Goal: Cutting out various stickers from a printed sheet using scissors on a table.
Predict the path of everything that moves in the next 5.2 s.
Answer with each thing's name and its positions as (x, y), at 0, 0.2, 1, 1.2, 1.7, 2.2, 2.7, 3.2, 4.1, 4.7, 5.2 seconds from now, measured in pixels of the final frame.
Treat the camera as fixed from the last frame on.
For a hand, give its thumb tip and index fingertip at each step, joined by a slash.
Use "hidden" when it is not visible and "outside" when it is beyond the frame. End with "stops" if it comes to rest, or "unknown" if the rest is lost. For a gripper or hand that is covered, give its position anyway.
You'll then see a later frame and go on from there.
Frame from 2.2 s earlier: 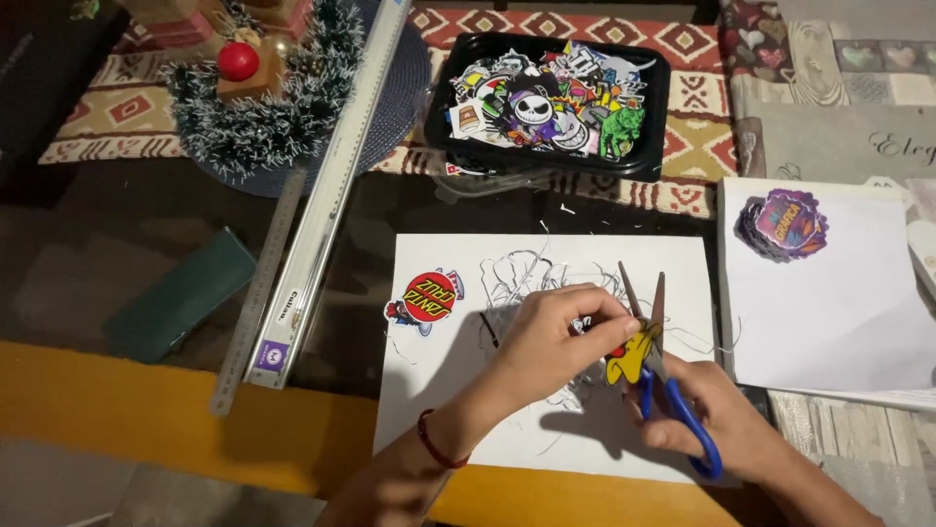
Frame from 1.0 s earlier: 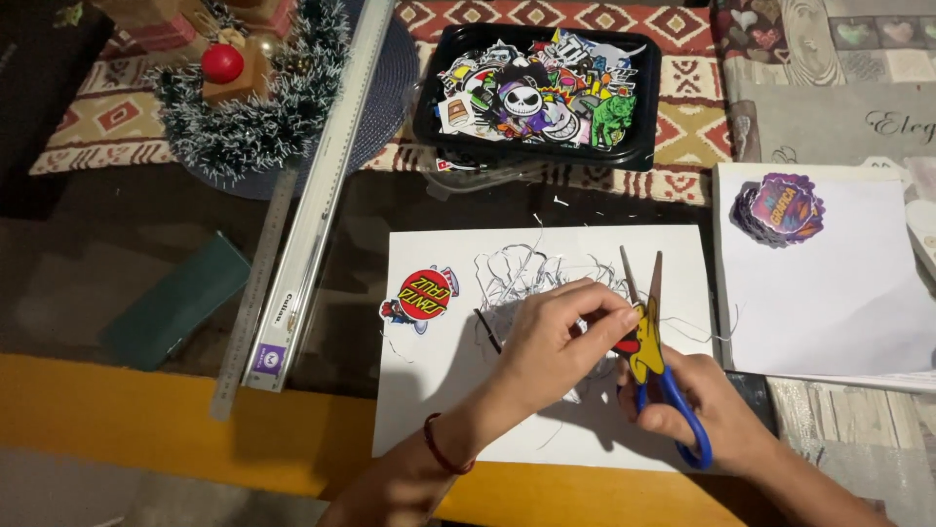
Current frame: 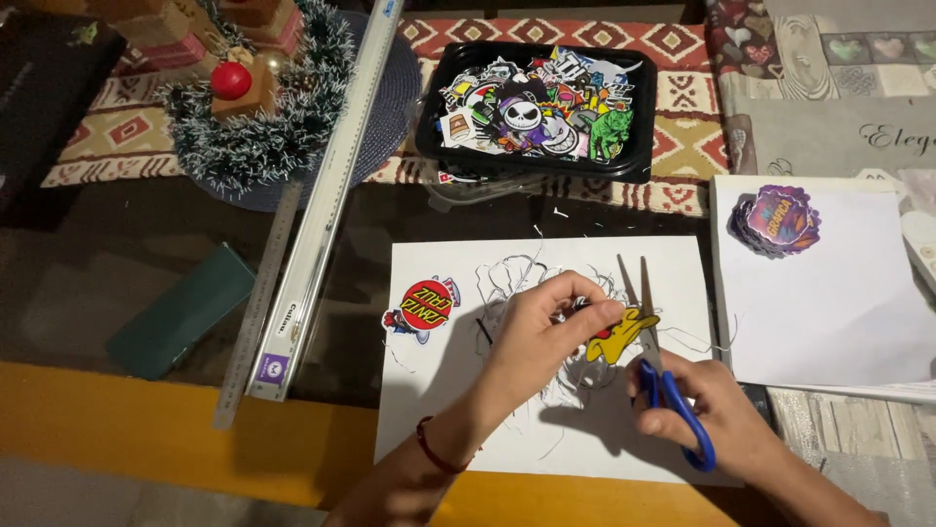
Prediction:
blue-handled scissors: (652, 356) (660, 352) (654, 352) (650, 355) (648, 356) (661, 348) (666, 343) (756, 309) (752, 315) (718, 335) (669, 376)
Daffy Duck sticker: (614, 331) (623, 314) (606, 290) (603, 290) (601, 286) (600, 288) (611, 318) (629, 349) (636, 356) (609, 348) (565, 193)
left hand: (619, 306)/(611, 314) (630, 331)/(628, 320) (600, 300)/(601, 301) (595, 295)/(599, 301) (593, 290)/(589, 307) (593, 290)/(590, 304) (608, 318)/(616, 324) (621, 342)/(639, 338) (630, 351)/(644, 352) (629, 338)/(634, 340) (578, 167)/(586, 170)
right hand: (638, 417)/(637, 401) (644, 413)/(639, 395) (636, 417)/(641, 402) (632, 421)/(643, 408) (631, 421)/(643, 407) (639, 405)/(639, 392) (644, 399)/(650, 388) (680, 355)/(698, 324) (680, 359)/(698, 323) (675, 370)/(683, 331) (648, 392)/(647, 346)

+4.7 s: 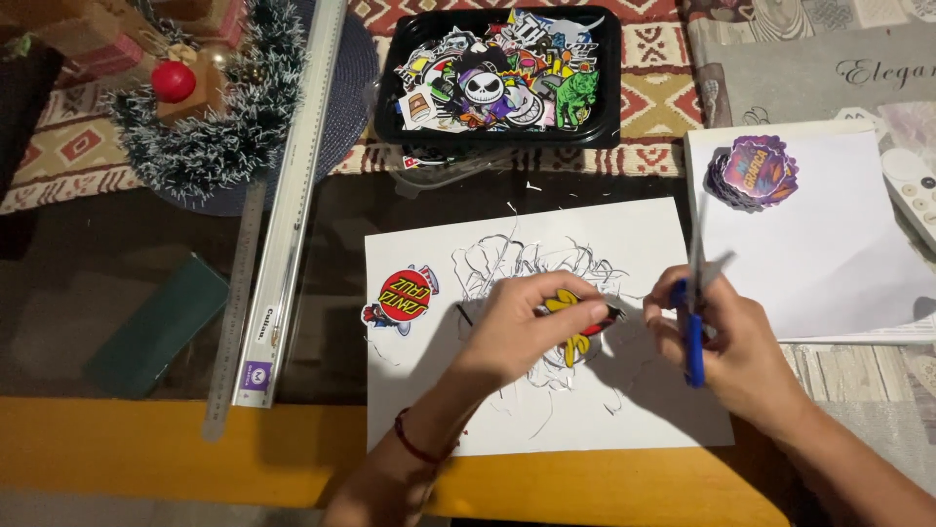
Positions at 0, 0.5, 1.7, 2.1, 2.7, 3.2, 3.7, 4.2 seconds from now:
blue-handled scissors: (695, 297) (650, 343) outside hidden hidden hidden (926, 475) (778, 418)
Daffy Duck sticker: (584, 322) (527, 166) (494, 88) stops
left hand: (601, 312)/(607, 312) (535, 137)/(546, 139) outside/(613, 461) outside/(537, 506) (465, 510)/(462, 459) (400, 333)/(363, 303) (419, 311)/(379, 289) (397, 282)/(395, 269)
right hand: (654, 337)/(660, 297) (630, 361)/(626, 315) outside unknown

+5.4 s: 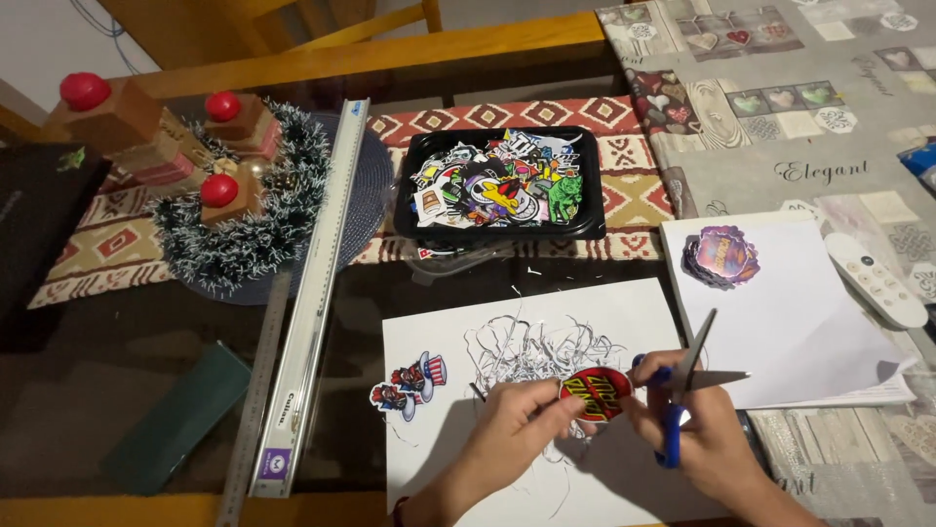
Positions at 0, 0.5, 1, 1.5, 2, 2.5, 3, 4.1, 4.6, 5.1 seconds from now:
blue-handled scissors: (679, 386) (656, 405) (656, 389) (630, 389) (621, 391) (622, 389) (615, 386) (576, 433) (525, 387) (517, 389)
round red Santa Cruz sticker: (595, 394) (587, 393) (581, 387) (553, 382) (555, 377) (540, 379) (540, 404) hidden (483, 375) (485, 379)
left hand: (579, 401)/(568, 432) (586, 414)/(562, 428) (575, 403)/(583, 399) (551, 383)/(570, 381) (555, 384)/(558, 414) (547, 395)/(556, 381) (552, 407)/(558, 406) (549, 425)/(555, 463) (500, 375)/(512, 400) (498, 372)/(510, 395)
right hand: (629, 406)/(636, 383) (613, 424)/(614, 399) (609, 417)/(613, 382) (602, 437)/(618, 408) (599, 441)/(618, 412) (613, 440)/(622, 404) (608, 417)/(627, 399) (601, 495)/(581, 431) (621, 490)/(584, 414) outside

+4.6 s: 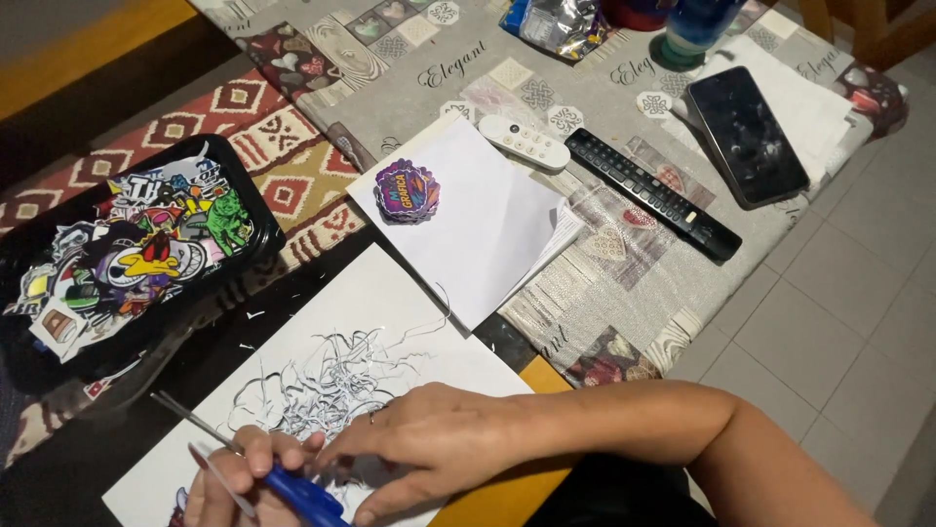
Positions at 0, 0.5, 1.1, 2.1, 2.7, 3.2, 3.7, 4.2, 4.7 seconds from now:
blue-handled scissors: (263, 465) (271, 464) (274, 459) (276, 452) (277, 448) (278, 445) (276, 446) (275, 450) (293, 459)
round red Santa Cruz sticker: (222, 482) (243, 472) (243, 455) (242, 440) (242, 435) (242, 435) (240, 435) (241, 438) (263, 457)
black smartphone: (744, 136) (744, 136) (744, 136) (744, 136) (744, 136) (744, 136) (748, 134) (741, 134) (730, 152)
left hand: (225, 477)/(249, 496) (237, 465)/(265, 477) (236, 449)/(266, 451) (231, 437)/(254, 425) (228, 432)/(254, 419) (229, 432)/(253, 416) (228, 435)/(253, 420) (230, 436)/(255, 418) (251, 465)/(281, 451)
right hand: (368, 521)/(318, 459) (709, 183)/(713, 143) (811, 144)/(820, 72) (785, 163)/(776, 100) (785, 183)/(776, 115) (814, 191)/(814, 123) (733, 208)/(823, 129) (715, 195)/(803, 128) (383, 463)/(357, 453)

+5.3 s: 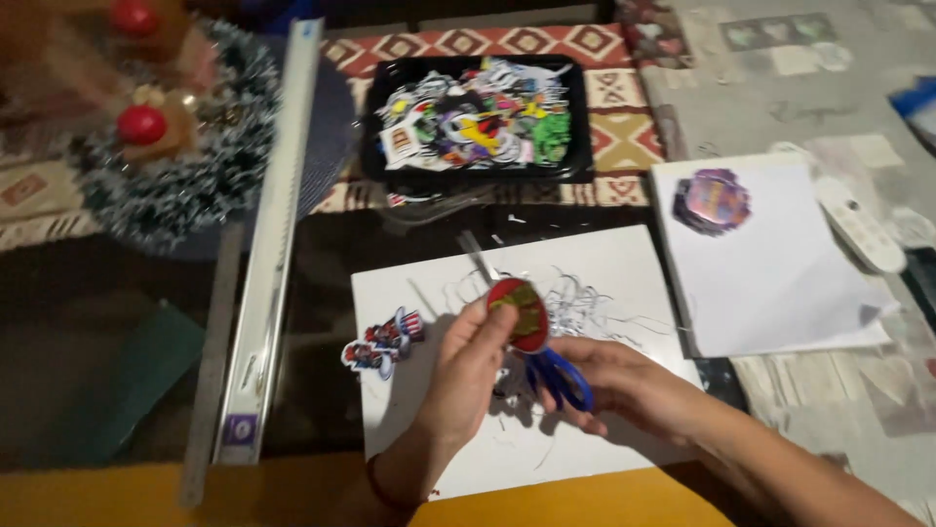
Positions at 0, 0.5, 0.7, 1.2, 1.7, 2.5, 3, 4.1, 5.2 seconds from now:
blue-handled scissors: (529, 340) (585, 323) (576, 347) stops
round red Santa Cruz sticker: (516, 315) (500, 293) (512, 304) (524, 310) (521, 309) (519, 315) (514, 314) (542, 336) (528, 323)
left hand: (506, 312)/(530, 302) (494, 293)/(513, 279) (504, 301)/(478, 345) (514, 313)/(511, 346) (512, 312)/(508, 341) (512, 314)/(507, 340) (508, 313)/(492, 349) (532, 333)/(537, 349) (520, 318)/(531, 323)
right hand: (563, 371)/(525, 373) (565, 390)/(564, 364) (563, 414)/(558, 366) (569, 411)/(567, 374) (565, 402)/(576, 383) (571, 410)/(583, 388) (570, 407)/(590, 392) (579, 412)/(551, 368) (575, 412)/(573, 390)

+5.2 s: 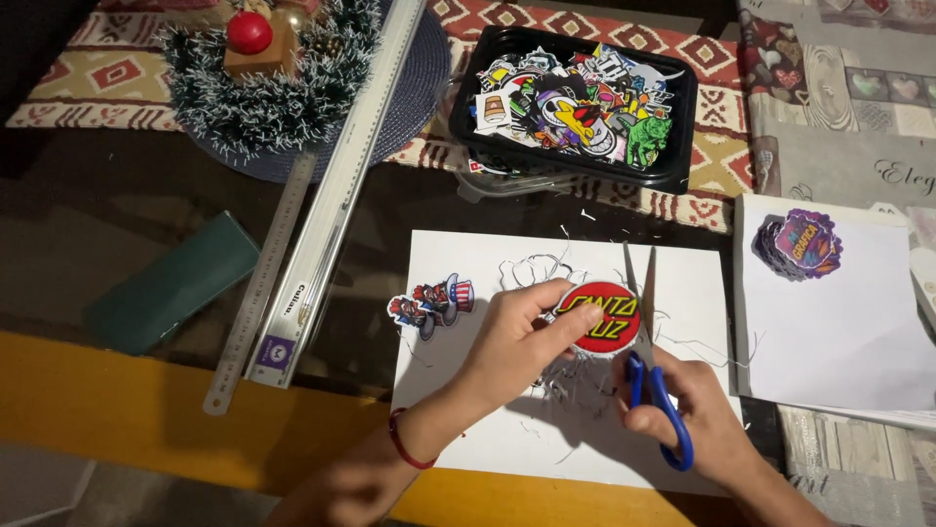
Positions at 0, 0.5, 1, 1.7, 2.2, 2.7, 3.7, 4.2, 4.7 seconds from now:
blue-handled scissors: (643, 351) (638, 350) (638, 350) (630, 361) (628, 364) (623, 365) (640, 360) stops
round red Santa Cruz sticker: (601, 318) (589, 317) (587, 320) (575, 303) (574, 307) (571, 304) (590, 318) (590, 317) (589, 325)
left hand: (597, 311)/(601, 319) (586, 309)/(579, 327) (585, 309)/(581, 324) (581, 296)/(592, 297) (582, 298)/(545, 326) (581, 296)/(551, 325) (596, 311)/(565, 346) (596, 310)/(572, 345) (597, 321)/(602, 321)
right hand: (632, 417)/(619, 396) (621, 420)/(615, 389) (621, 420)/(617, 394) (619, 427)/(622, 409) (618, 429)/(617, 406) (616, 435)/(620, 412) (642, 435)/(622, 413) (631, 429)/(616, 405) (629, 434)/(615, 404)

